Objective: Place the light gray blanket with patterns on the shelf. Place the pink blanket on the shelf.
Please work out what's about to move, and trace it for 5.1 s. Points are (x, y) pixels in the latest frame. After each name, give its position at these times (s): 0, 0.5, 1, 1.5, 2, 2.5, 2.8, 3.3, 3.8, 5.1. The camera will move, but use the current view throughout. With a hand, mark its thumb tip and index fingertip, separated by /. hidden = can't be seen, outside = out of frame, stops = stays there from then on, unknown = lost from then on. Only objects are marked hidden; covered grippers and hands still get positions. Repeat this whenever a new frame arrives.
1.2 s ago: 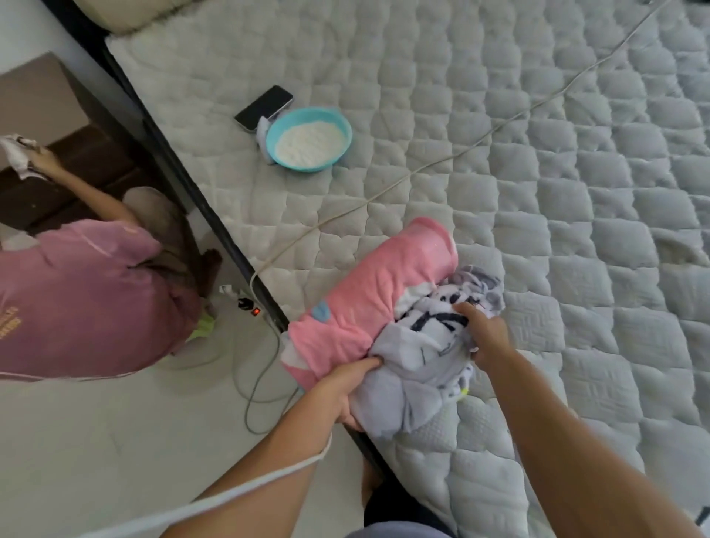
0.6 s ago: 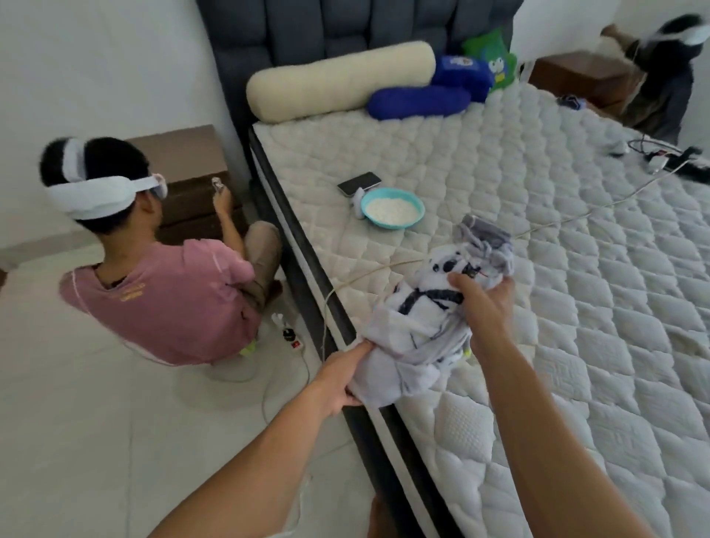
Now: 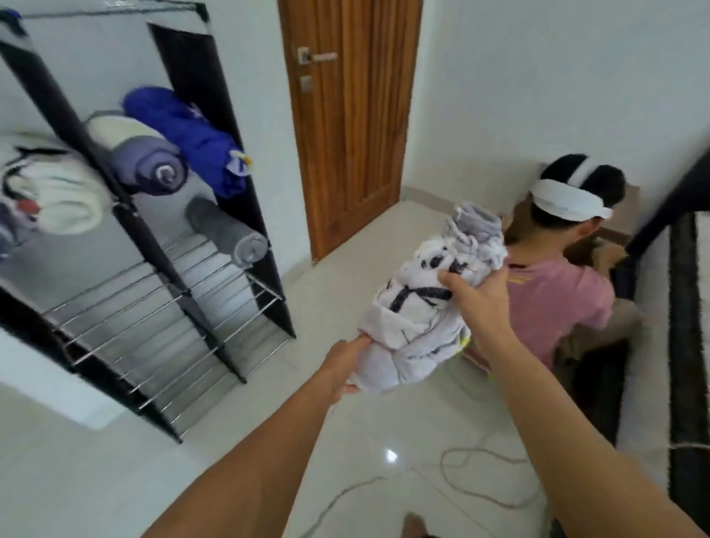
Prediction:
light gray patterned blanket: (426, 303) (254, 268) (221, 260) (197, 252) (185, 245) (186, 242) (179, 242) stops
left hand: (372, 330)/(365, 346) (239, 312)/(247, 330) (221, 297)/(231, 314) (207, 276)/(201, 293) (216, 266)/(196, 267) (220, 275)/(189, 274) (279, 287)/(269, 288) (380, 247)/(375, 250) (562, 379)/(555, 379) outside
right hand: (441, 272)/(479, 257) (240, 242)/(258, 218) (204, 238)/(221, 219) (175, 227)/(197, 220) (204, 253)/(212, 247) (219, 262)/(216, 255) (284, 247)/(280, 247) (427, 254)/(422, 249) (602, 452)/(605, 448) outside

